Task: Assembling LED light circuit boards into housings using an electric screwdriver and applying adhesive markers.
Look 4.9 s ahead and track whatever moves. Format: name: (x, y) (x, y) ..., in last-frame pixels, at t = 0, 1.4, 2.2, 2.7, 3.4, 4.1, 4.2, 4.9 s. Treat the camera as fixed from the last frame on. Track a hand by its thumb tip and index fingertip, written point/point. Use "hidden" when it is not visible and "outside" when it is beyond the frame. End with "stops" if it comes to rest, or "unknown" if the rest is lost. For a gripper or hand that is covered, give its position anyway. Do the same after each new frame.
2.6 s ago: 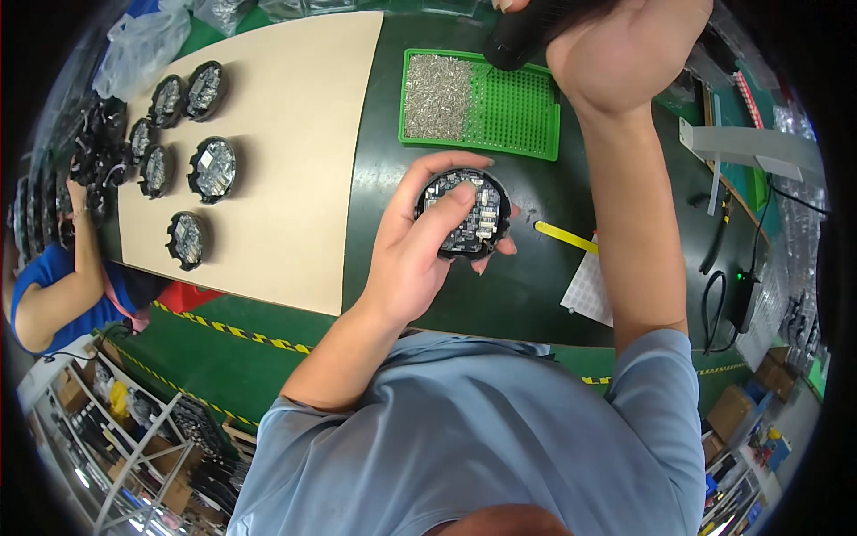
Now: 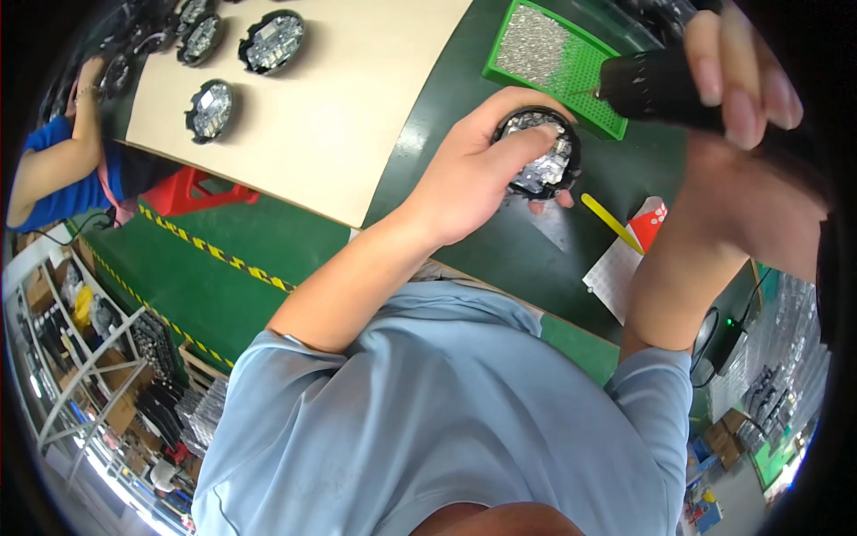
round black housing with circuit board: (536, 153) (511, 137) (515, 137) (517, 141) (515, 149) (514, 145) stops
black electric screwdriver: hidden (758, 80) (680, 74) (682, 76) (675, 28) (660, 16) (669, 18) (807, 171)
left hand: (549, 135)/(566, 121) (514, 110)/(531, 90) (519, 109)/(538, 93) (520, 116)/(537, 95) (526, 122)/(527, 103) (524, 120)/(528, 99) (525, 119)/(529, 98) (519, 115)/(539, 89)

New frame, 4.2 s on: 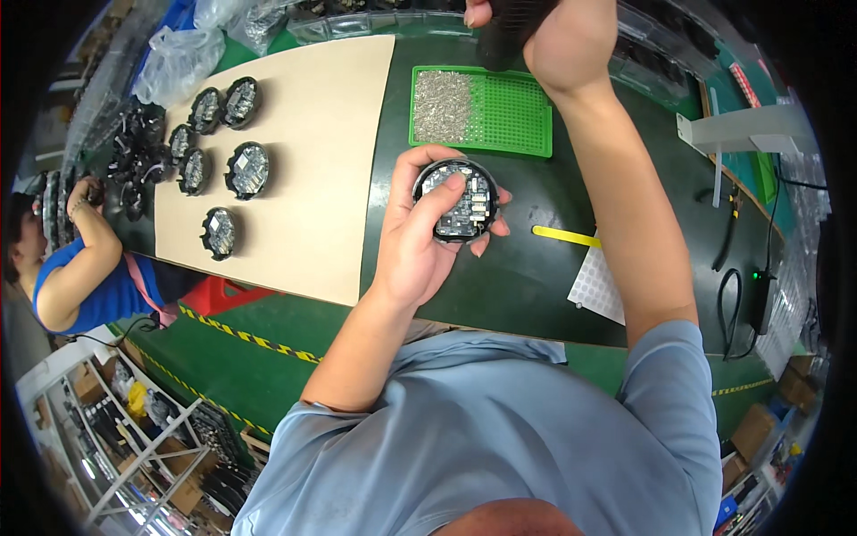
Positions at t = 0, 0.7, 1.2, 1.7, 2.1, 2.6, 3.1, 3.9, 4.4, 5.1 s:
round black housing with circuit board: (455, 200) (459, 194) (459, 193) (462, 192) (461, 191) (461, 188) (473, 231) hidden hidden hidden
black electric screwdriver: (516, 20) (565, 115) (395, 186) (354, 210) (299, 241) (373, 228) outside (604, 5) (562, 3) (530, 37)
left hand: (457, 176)/(458, 154) (452, 174)/(465, 141) (454, 172)/(467, 137) (456, 171)/(466, 136) (455, 171)/(466, 138) (458, 171)/(468, 137) (477, 214)/(474, 187) unknown

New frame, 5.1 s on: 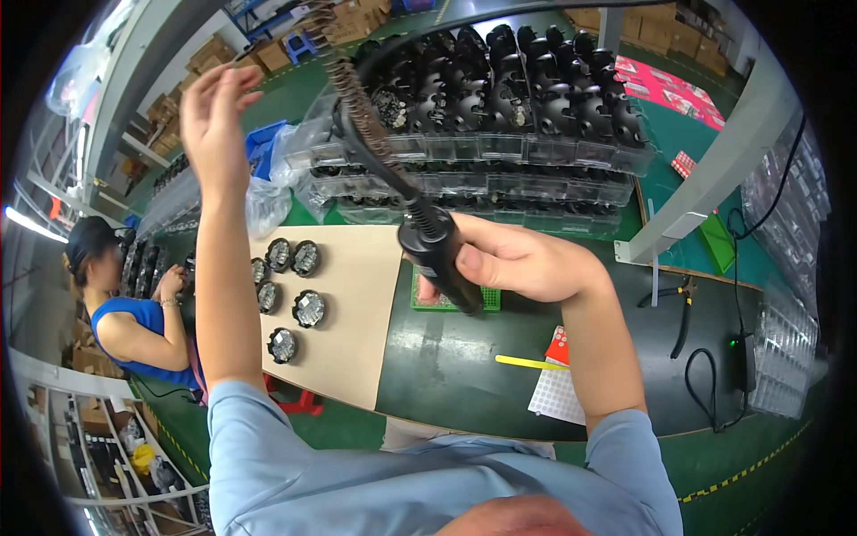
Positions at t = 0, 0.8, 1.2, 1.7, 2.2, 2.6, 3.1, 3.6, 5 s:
black electric screwdriver: (439, 259) hidden hidden (431, 291) (471, 268) (546, 250) (555, 248) (508, 282) (521, 307)
red and white sticker sheet: (561, 378) (561, 378) (561, 378) (561, 378) (561, 378) (561, 378) (596, 367) (606, 338) (573, 339)
yellow plastic tweezers: (532, 363) (532, 363) (532, 363) (532, 363) (532, 363) (532, 363) (569, 336) (571, 313) (510, 325)
right hand: (465, 254)/(419, 256) (504, 225)/(457, 219) (514, 254)/(461, 232) (505, 285)/(451, 236) (554, 265)/(496, 210) (633, 243)/(555, 197) (643, 242)/(558, 216) (599, 255)/(538, 220) (603, 300)/(549, 242)

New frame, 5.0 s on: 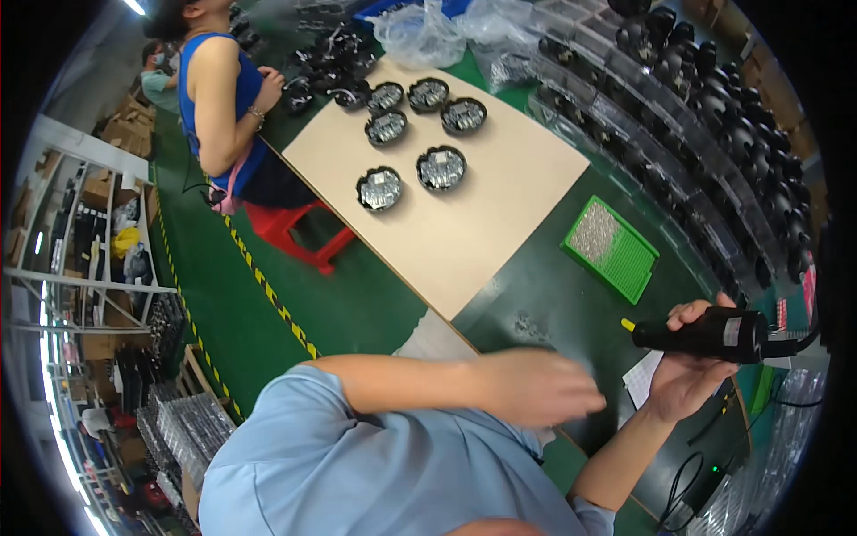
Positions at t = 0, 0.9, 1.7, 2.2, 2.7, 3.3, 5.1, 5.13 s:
black electric screwdriver: (704, 335) (723, 312) (732, 287) (719, 272) stops
green perforated tray of screws: (611, 248) (611, 248) (614, 248) (595, 242) (582, 296) (573, 351) (586, 361) (585, 356)
left hand: (567, 413)/(593, 398) (391, 212)/(372, 182) (581, 267)/(630, 205) (561, 282)/(573, 183) (535, 358)/(539, 261) (555, 306)/(593, 279) (555, 277)/(592, 303) (556, 276)/(591, 302)
right hand: (735, 374)/(720, 291) (677, 310)/(706, 277) (653, 303)/(685, 287) (605, 331)/(620, 317) (590, 318)/(570, 301) (652, 339)/(617, 320) (674, 343)/(631, 316) (673, 336)/(629, 312)

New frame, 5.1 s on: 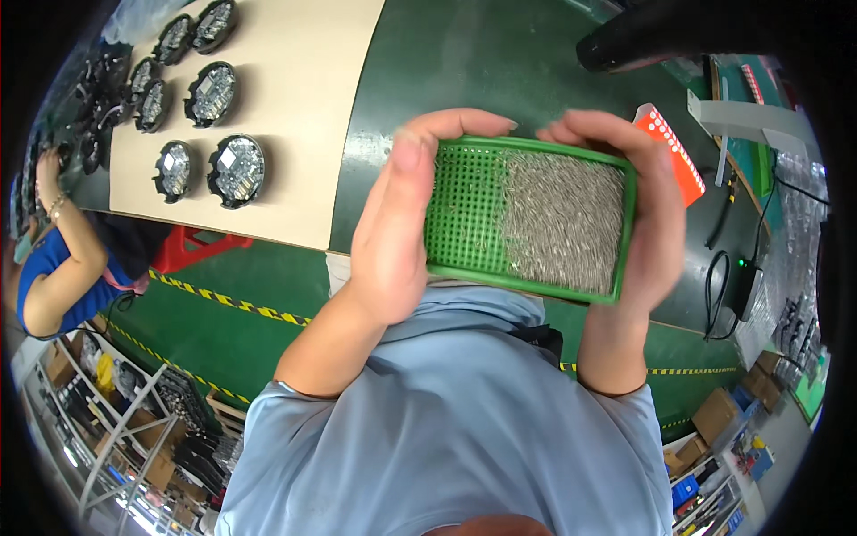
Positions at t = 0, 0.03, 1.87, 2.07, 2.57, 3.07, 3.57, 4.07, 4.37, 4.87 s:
green perforated tray of screws: (528, 218) (522, 208) (486, 188) (484, 188) (466, 174) (456, 179) (494, 224) (505, 211) (500, 219) (497, 216)
left hand: (390, 123)/(495, 121) (393, 119)/(493, 120) (468, 247)/(455, 120) (467, 245)/(450, 121) (454, 239)/(425, 110) (451, 245)/(419, 116) (464, 297)/(447, 140) (420, 143)/(464, 104) (434, 170)/(458, 110) (445, 175)/(457, 114)
right hand: (660, 140)/(569, 116) (652, 128)/(563, 110) (536, 255)/(527, 201) (515, 256)/(523, 169) (477, 298)/(485, 173) (488, 279)/(498, 166) (625, 165)/(563, 119) (631, 138)/(545, 95) (640, 148)/(550, 96) (651, 141)/(550, 85)

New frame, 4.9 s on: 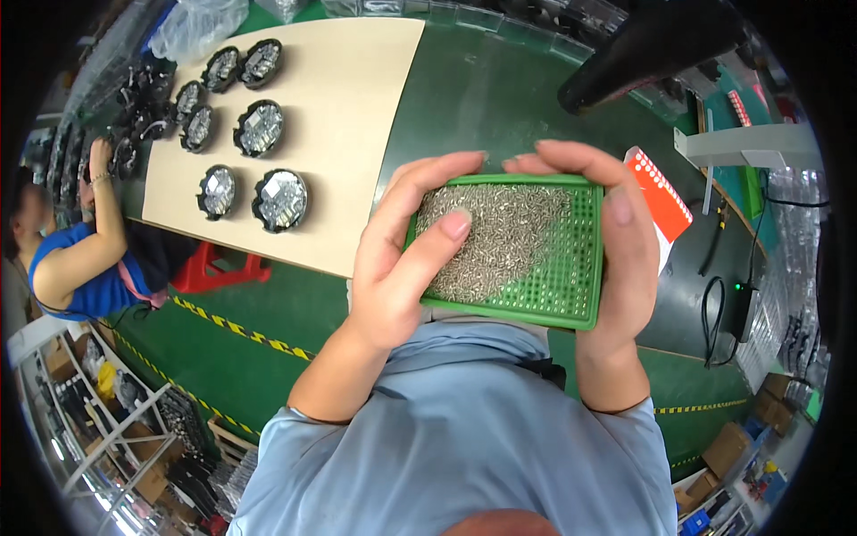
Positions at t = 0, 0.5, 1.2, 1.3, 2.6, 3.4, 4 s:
green perforated tray of screws: (502, 249) (507, 237) (507, 223) (516, 223) (516, 203) (530, 204) (496, 223)
left hand: (462, 217)/(472, 168) (465, 205)/(470, 153) (495, 237)/(468, 160) (509, 256)/(475, 157) (505, 263)/(481, 142) (504, 186)/(506, 142) (489, 220)/(469, 147)
right hand: (619, 179)/(543, 143) (622, 168)/(547, 129) (623, 167)/(541, 157) (627, 170)/(550, 161) (600, 196)/(581, 162) (630, 185)/(573, 144) (586, 175)/(545, 145)

